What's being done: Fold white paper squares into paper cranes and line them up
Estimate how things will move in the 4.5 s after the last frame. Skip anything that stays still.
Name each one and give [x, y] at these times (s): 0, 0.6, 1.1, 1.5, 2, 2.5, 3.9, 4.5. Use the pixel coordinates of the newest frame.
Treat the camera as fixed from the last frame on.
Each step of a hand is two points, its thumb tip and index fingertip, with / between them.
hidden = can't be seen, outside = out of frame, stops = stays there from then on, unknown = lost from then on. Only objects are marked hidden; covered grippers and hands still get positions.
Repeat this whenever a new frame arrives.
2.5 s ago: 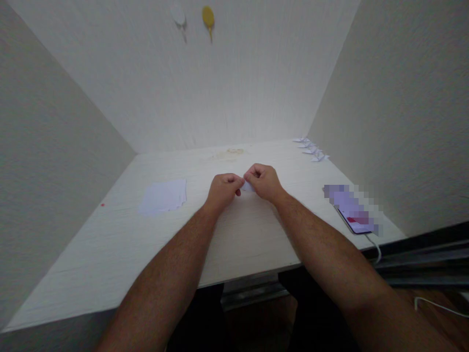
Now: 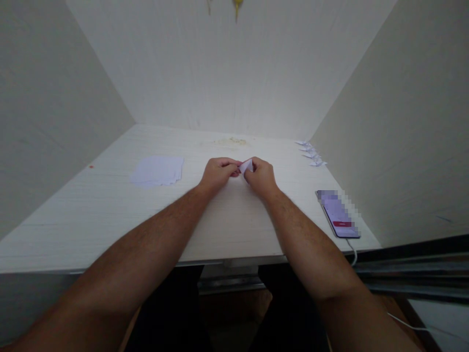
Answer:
folded white paper: [246, 166] [245, 167] [244, 169] [243, 172] [243, 168] [239, 160] [240, 169] [240, 168]
left hand: [239, 168]/[243, 165] [242, 162]/[239, 168] [244, 166]/[240, 170] [244, 166]/[240, 169] [240, 163]/[236, 163] [239, 160]/[232, 154] [242, 163]/[239, 165] [242, 161]/[239, 165]
right hand: [246, 169]/[244, 171] [245, 169]/[245, 171] [242, 169]/[244, 169] [241, 171]/[242, 165] [247, 162]/[249, 163] [245, 158]/[248, 161] [244, 161]/[240, 159] [242, 162]/[239, 160]

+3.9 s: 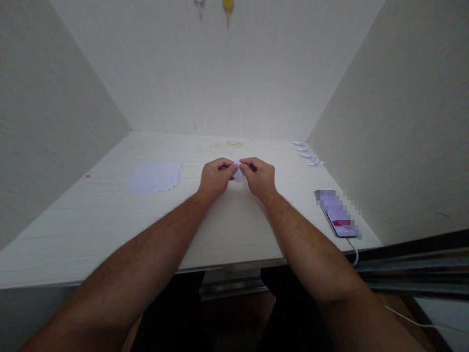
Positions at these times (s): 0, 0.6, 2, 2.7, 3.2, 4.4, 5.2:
left hand: [239, 166]/[236, 169] [239, 165]/[237, 168] [239, 168]/[234, 163] [239, 167]/[235, 165] [233, 163]/[229, 163] [234, 162]/[228, 162] [232, 162]/[226, 158]

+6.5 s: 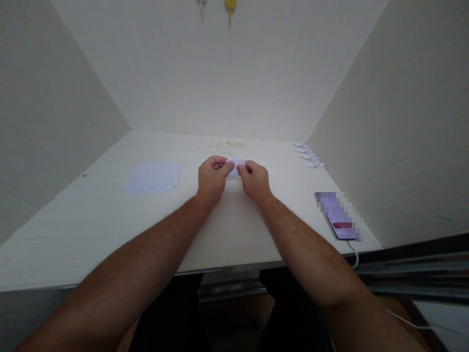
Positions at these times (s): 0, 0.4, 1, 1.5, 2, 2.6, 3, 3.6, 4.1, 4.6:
folded white paper: [235, 168] [235, 169] [237, 165] [233, 161] [233, 162] [237, 164] [240, 164] [242, 164] [243, 170] [242, 177]
left hand: [234, 164]/[226, 163] [233, 164]/[226, 165] [236, 167]/[230, 164] [233, 164]/[227, 166] [232, 166]/[228, 168] [235, 168]/[231, 170] [239, 170]/[231, 172] [240, 169]/[236, 174] [241, 172]/[234, 176] [244, 177]/[239, 180]
right hand: [239, 166]/[242, 176] [239, 163]/[239, 175] [245, 161]/[246, 158] [239, 164]/[239, 165] [239, 165]/[240, 168] [237, 167]/[243, 172] stops

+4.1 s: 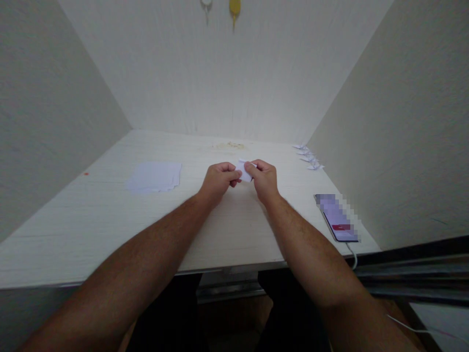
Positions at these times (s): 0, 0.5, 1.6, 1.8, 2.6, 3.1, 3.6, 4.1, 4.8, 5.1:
folded white paper: [245, 171] [244, 177] [242, 171] [242, 171] [244, 168] [242, 166] [238, 165] [241, 171] [237, 178] [238, 180]
right hand: [244, 164]/[246, 171] [243, 165]/[247, 173] [246, 162]/[248, 170] [247, 161]/[247, 169] [242, 165]/[248, 174] [238, 166]/[245, 177] [233, 170]/[243, 181] [243, 164]/[249, 178] [237, 180]/[248, 185] [236, 179]/[242, 188]

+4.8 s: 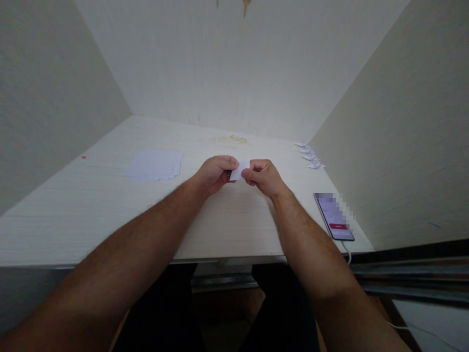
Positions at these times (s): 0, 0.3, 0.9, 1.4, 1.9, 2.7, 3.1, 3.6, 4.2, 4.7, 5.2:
right hand: [240, 172]/[250, 179] [239, 171]/[244, 181] [242, 159]/[247, 178] [241, 160]/[248, 174] [238, 170]/[244, 180] [244, 162]/[249, 160] [244, 162]/[248, 159] [244, 162]/[250, 159] [242, 161]/[243, 162] [242, 163]/[242, 161] [243, 166]/[243, 165]

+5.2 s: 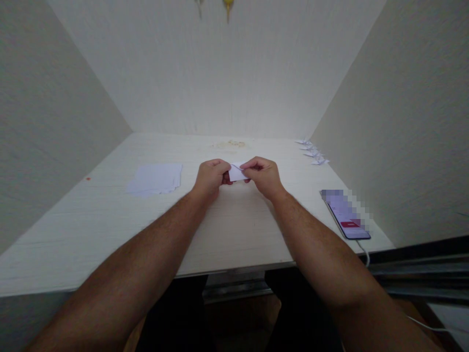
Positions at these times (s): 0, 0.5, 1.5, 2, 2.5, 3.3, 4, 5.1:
left hand: [232, 168]/[229, 171] [233, 168]/[231, 171] [237, 168]/[235, 171] [239, 166]/[235, 170] [239, 166]/[235, 169] [238, 166]/[235, 169] [242, 168]/[239, 171] [235, 164]/[232, 167]

